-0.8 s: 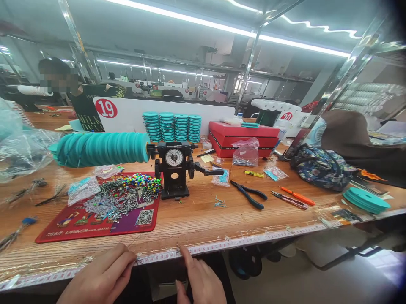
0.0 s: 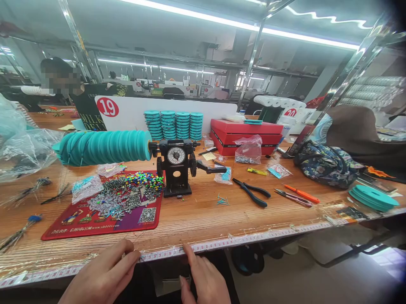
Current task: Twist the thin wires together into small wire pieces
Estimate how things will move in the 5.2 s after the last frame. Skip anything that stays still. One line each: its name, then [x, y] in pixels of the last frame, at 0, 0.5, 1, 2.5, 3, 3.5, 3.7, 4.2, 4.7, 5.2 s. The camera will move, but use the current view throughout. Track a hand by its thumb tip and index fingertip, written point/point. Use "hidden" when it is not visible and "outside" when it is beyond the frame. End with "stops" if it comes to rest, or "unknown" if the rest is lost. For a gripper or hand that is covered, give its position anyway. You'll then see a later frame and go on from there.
bunch of thin dark wires with small beads: [141, 256] [141, 256] [140, 256] [142, 258] [146, 251] [157, 245] [163, 244] [171, 236] stops
left hand: [132, 266]/[140, 259] [128, 270]/[139, 256] [126, 275]/[139, 257] unknown
right hand: [189, 274]/[185, 243] [188, 275]/[186, 244] [189, 275]/[188, 243] [189, 274]/[185, 244] [190, 209]/[189, 200] [188, 174]/[180, 179] [177, 209]/[172, 219] [169, 254]/[172, 275] [172, 255]/[172, 273] [174, 255]/[170, 258]

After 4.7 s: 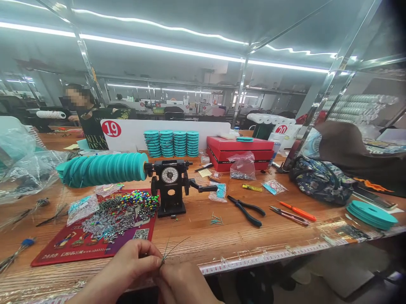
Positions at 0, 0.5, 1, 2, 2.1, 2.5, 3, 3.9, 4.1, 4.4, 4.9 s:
bunch of thin dark wires with small beads: [163, 259] [162, 259] [161, 258] [157, 257] [157, 257] [159, 255] [158, 253] [156, 254] [156, 254] [156, 255] [155, 251]
left hand: [163, 259]/[160, 265] [160, 260]/[157, 266] [155, 261]/[156, 268] [150, 259]/[154, 270] [150, 259]/[155, 269] [148, 261]/[158, 268] [149, 261]/[160, 268] [153, 257]/[155, 263] [153, 256]/[155, 263] [152, 257]/[154, 263] [152, 253]/[153, 256]
right hand: [161, 282]/[159, 303] [164, 283]/[159, 286] [171, 261]/[165, 253] [162, 263]/[161, 266] [161, 263]/[161, 266] [160, 263]/[161, 267] [162, 258]/[161, 264] [164, 256]/[161, 261] [164, 258]/[161, 262] [160, 260]/[158, 264] [164, 256]/[156, 259]

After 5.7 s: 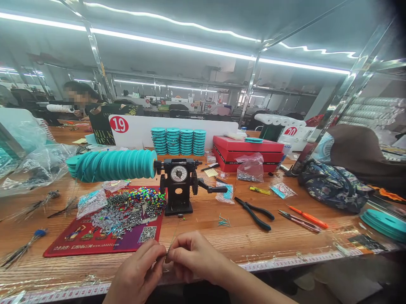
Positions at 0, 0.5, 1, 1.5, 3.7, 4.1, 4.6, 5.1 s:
left hand: [163, 260]/[169, 262] [168, 257]/[167, 267] [168, 262]/[171, 268] [168, 262]/[171, 266] [166, 253]/[165, 258] [168, 252]/[165, 259] [170, 250]/[165, 258] [172, 252]/[167, 260]
right hand: [173, 256]/[170, 264] [178, 260]/[176, 268] [180, 259]/[177, 269] [178, 259]/[174, 267] [172, 252]/[169, 256] [171, 253]/[164, 254] [174, 252]/[167, 254] [175, 251]/[172, 254]

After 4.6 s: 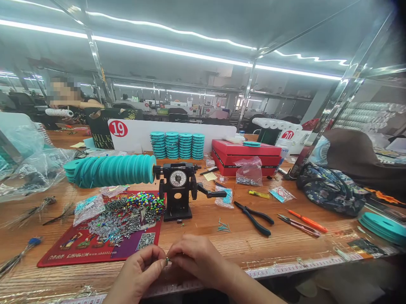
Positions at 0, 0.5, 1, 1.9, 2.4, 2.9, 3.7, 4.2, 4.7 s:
bunch of thin dark wires with small beads: [167, 258] [169, 258] [169, 259] [167, 258] [168, 257] [171, 252] [169, 243] [173, 244] [164, 260]
left hand: [169, 257]/[163, 266] [171, 259]/[165, 268] [171, 259]/[167, 266] [167, 256]/[164, 264] [167, 255]/[165, 263] [169, 256]/[169, 262] [164, 251]/[173, 247] [167, 250]/[174, 251] [165, 261]/[160, 268]
right hand: [173, 259]/[166, 261] [174, 258]/[171, 262] [175, 258]/[175, 262] [176, 261]/[170, 254] [175, 257]/[170, 255] [173, 250]/[170, 250] [171, 241]/[172, 249] [172, 242]/[175, 248] [172, 276]/[168, 269]

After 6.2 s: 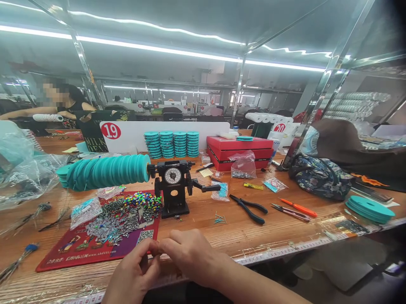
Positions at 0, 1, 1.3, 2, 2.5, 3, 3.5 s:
bunch of thin dark wires with small beads: [157, 253] [168, 248] [165, 252] [162, 255] stops
left hand: [164, 255]/[163, 259] [163, 257]/[167, 252] [163, 257]/[165, 256] [162, 257]/[160, 260] stops
right hand: [162, 257]/[158, 250] [167, 239]/[167, 247] [172, 239]/[170, 244] [165, 265]/[161, 266] [169, 265]/[160, 273] stops

